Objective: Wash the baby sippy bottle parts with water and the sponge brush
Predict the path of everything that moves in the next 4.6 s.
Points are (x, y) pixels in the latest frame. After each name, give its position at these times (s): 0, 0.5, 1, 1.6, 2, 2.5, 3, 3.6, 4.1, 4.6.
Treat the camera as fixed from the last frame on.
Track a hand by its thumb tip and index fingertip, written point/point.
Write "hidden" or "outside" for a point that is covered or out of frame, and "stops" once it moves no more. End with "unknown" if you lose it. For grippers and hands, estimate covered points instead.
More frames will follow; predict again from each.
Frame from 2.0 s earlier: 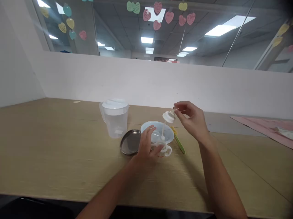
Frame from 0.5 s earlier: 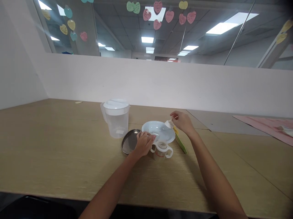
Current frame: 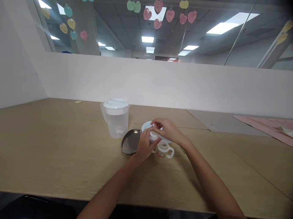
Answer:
clear plastic pitcher with white lid: (117, 119) (117, 119) (117, 119) (117, 119) (117, 119) (121, 116) (125, 113) (130, 116) (132, 119) (132, 119)
clear silicone nipple: (155, 130) (153, 129) (155, 129) (161, 134) stops
left hand: (160, 138)/(155, 128) (156, 134)/(152, 127) (157, 138)/(154, 128) (151, 136)/(148, 130) (147, 133)/(146, 128) unknown
right hand: (154, 128)/(151, 126) (149, 133)/(149, 131) (155, 128)/(154, 131) (164, 138)/(164, 136) (164, 137)/(164, 136) (170, 140)/(169, 149) (168, 142)/(170, 150) stops

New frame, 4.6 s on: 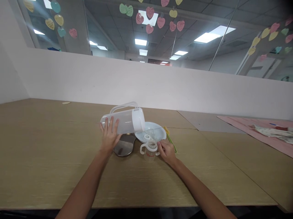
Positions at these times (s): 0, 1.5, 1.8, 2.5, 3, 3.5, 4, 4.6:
clear plastic pitcher with white lid: (125, 121) (107, 115) (107, 116) (107, 119) stops
yellow sponge brush with green handle: (170, 139) (170, 139) (170, 139) (170, 139) (174, 133) (177, 133) (169, 123) (169, 124)
weighted bottle straw: (148, 131) (148, 131) (148, 131) (148, 131) (149, 129) (149, 126) (155, 128) (151, 120)
left hand: (123, 132)/(118, 120) (116, 129)/(97, 121) unknown
right hand: (159, 144)/(160, 151) (159, 144)/(161, 151) (159, 144)/(161, 151) (171, 134)/(170, 136) (168, 142)/(169, 140) (176, 138)/(174, 138) (166, 134)/(165, 138) (168, 136)/(165, 136)

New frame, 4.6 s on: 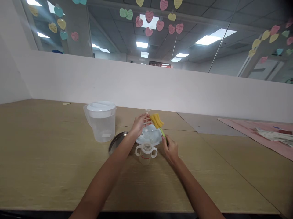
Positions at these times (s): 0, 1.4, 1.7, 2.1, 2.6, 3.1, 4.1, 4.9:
yellow sponge brush with green handle: (159, 125) (156, 128) (156, 128) (158, 126) (158, 130) (160, 129) (155, 133) (157, 134)
weighted bottle straw: (147, 122) (124, 140) (119, 141) stops
clear dome bottle cap: hidden (151, 136) (151, 136) (150, 133) (147, 120) (155, 125) (150, 129) (152, 129)
left hand: (147, 114)/(149, 117) (136, 132)/(136, 133) (148, 136)/(149, 130) (151, 136)/(151, 132) (151, 126)/(153, 112) (157, 131)/(158, 122) (148, 135)/(154, 126) (151, 137)/(158, 125)
right hand: (164, 138)/(162, 138) (161, 138)/(162, 142) (162, 139)/(162, 141) (164, 137)/(163, 139) (165, 139)/(164, 139) (166, 137)/(166, 139) (163, 140)/(163, 141) (164, 142)/(164, 144)

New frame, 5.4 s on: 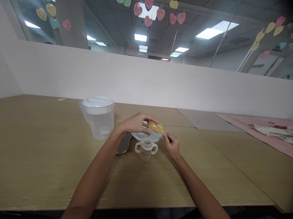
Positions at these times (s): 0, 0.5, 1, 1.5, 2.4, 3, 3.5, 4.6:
clear silicone nipple: hidden hidden hidden (147, 132) (147, 132) (147, 126) (149, 121) (125, 140)
clear dome bottle cap: (153, 126) (151, 130) (151, 127) (125, 130) (127, 137) stops
left hand: (152, 135)/(160, 125) (149, 138)/(158, 127) (152, 135)/(157, 124) (126, 134)/(128, 125) (131, 131)/(133, 127) (144, 126)/(146, 125) (147, 120)/(146, 120) (127, 135)/(127, 134)

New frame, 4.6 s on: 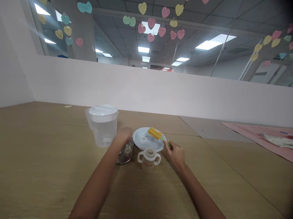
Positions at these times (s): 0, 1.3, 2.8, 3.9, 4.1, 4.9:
clear sippy bottle with white handles: (149, 159) (149, 159) hidden (142, 125) (144, 130) (143, 128)
white screw ring: (143, 139) (151, 129) (128, 150) stops
left hand: (130, 142)/(131, 142) (151, 129)/(150, 130) unknown
right hand: (165, 143)/(168, 150) (166, 143)/(169, 150) (169, 141)/(171, 148) (171, 144)/(170, 141) (172, 146)/(170, 142) (170, 145)/(168, 141)

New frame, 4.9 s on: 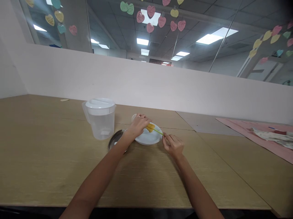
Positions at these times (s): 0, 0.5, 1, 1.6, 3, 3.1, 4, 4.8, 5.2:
yellow sponge brush with green handle: (154, 130) (154, 128) (166, 131) hidden (167, 145) (167, 145) hidden hidden hidden
clear sippy bottle with white handles: (140, 122) (136, 120) (148, 130) (156, 158) (153, 156) stops
weighted bottle straw: (117, 141) (117, 141) (117, 141) (117, 141) (119, 137) (121, 129) (135, 137) (138, 137) (138, 138)
thin wire straw brush: (147, 133) (147, 133) (147, 133) (147, 133) (149, 135) (150, 134) (140, 129) (137, 132) (136, 133)
left hand: (143, 125)/(151, 123) (138, 123)/(147, 121) (154, 130)/(156, 112) (160, 161)/(170, 141) (120, 133)/(120, 134) (119, 128)/(120, 126) (138, 138)/(140, 138) (140, 138)/(139, 142) (139, 139)/(140, 142)
right hand: (164, 138)/(163, 134) (165, 137)/(164, 134) (173, 138)/(173, 134) (165, 142)/(166, 143) (161, 132)/(162, 129) (161, 129)/(162, 125) (144, 123)/(142, 124) (143, 111)/(147, 128) (137, 115)/(142, 130)

